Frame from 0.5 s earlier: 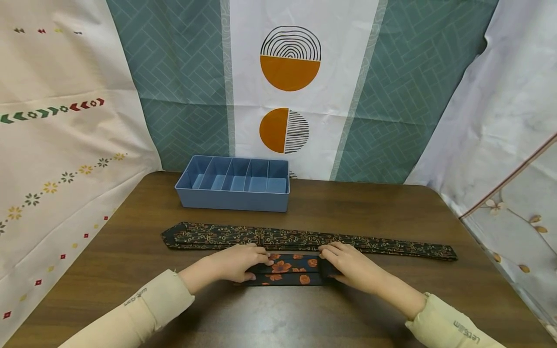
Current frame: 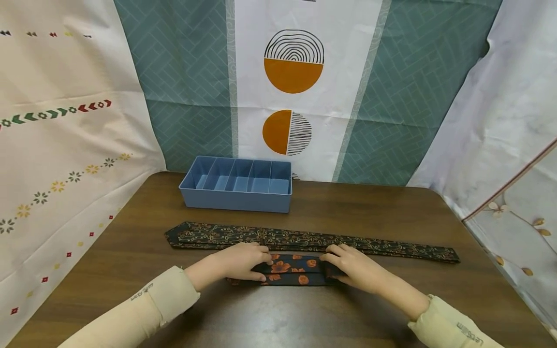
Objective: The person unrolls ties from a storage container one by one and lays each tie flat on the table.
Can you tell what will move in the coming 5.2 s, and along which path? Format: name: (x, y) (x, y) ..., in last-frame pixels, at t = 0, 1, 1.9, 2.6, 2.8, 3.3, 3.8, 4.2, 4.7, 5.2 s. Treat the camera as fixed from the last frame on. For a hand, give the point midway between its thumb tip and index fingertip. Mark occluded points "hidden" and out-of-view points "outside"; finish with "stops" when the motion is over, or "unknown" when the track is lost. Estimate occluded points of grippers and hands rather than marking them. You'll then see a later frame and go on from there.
navy tie with orange flowers: (292, 270) (318, 272) (318, 272) (310, 272) (305, 272) (300, 272) (294, 272) (293, 272) (308, 273) (314, 273)
left hand: (266, 274) (307, 278) (304, 278) (293, 279) (290, 279) (281, 278) (275, 278) (276, 276) (296, 279) (301, 284)
right hand: (324, 271) (327, 272) (336, 272) (335, 270) (334, 269) (330, 270) (329, 271) (328, 269) (328, 272) (330, 274)

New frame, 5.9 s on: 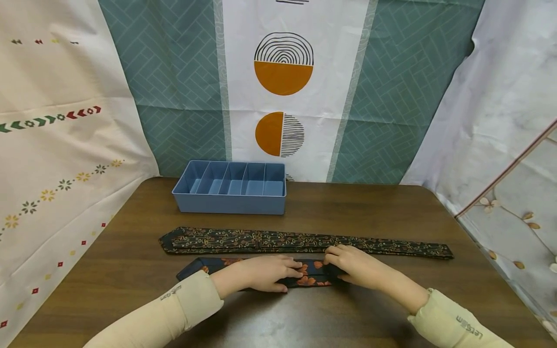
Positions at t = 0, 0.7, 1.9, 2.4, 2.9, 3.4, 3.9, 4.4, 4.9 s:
navy tie with orange flowers: (306, 274) (297, 273) (287, 272) (301, 272) (246, 268) (245, 269) (246, 268) (244, 268) (241, 267)
left hand: (293, 284) (283, 283) (273, 282) (289, 280) (307, 288) (312, 292) (305, 292) unknown
right hand: (329, 274) (329, 272) (329, 275) (328, 274) (330, 273) (331, 274) (333, 273) (337, 273) (340, 274)

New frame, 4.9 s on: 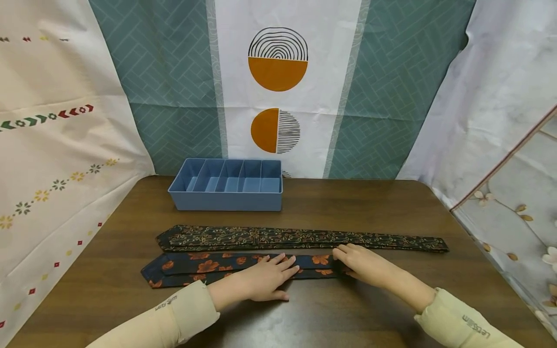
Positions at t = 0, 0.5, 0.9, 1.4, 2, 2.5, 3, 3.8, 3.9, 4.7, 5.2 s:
navy tie with orange flowers: (238, 264) (238, 263) (238, 262) (246, 263) (252, 262) (255, 263) (256, 263) (261, 262) (261, 262) (265, 261) (266, 261)
left hand: (294, 284) (293, 283) (302, 280) (321, 282) (333, 283) stops
right hand: (337, 269) (339, 267) (341, 267) (342, 266) (343, 267) (347, 267) (350, 269) (359, 270) (361, 269) (365, 267) (367, 268)

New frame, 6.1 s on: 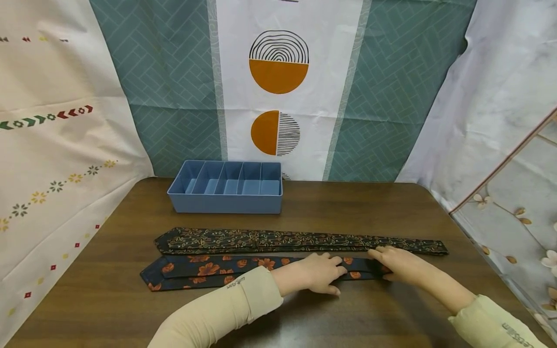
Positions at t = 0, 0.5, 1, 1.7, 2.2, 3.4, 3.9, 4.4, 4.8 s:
navy tie with orange flowers: (268, 264) (257, 263) (252, 264) (265, 264) stops
left hand: (343, 285) (352, 286) (362, 284) (367, 286) stops
right hand: (374, 270) (379, 271) (381, 271) (384, 272) (392, 274) (401, 275) (405, 275) (411, 275) (411, 273)

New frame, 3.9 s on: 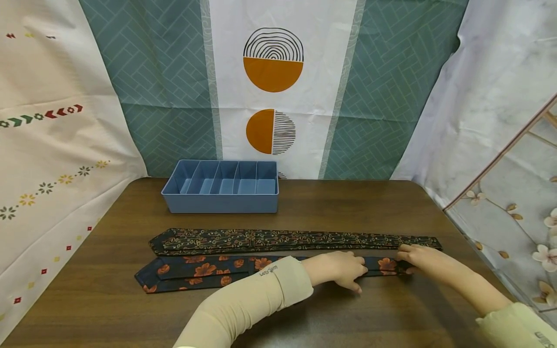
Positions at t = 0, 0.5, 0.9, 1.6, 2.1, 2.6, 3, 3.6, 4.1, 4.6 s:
navy tie with orange flowers: (265, 263) (265, 262) (264, 263) (265, 262) (265, 262) (266, 263) (277, 264) (281, 266) stops
right hand: (400, 272) (406, 271) (407, 269) (412, 269) (417, 276) (422, 271) (418, 264) (427, 255) stops

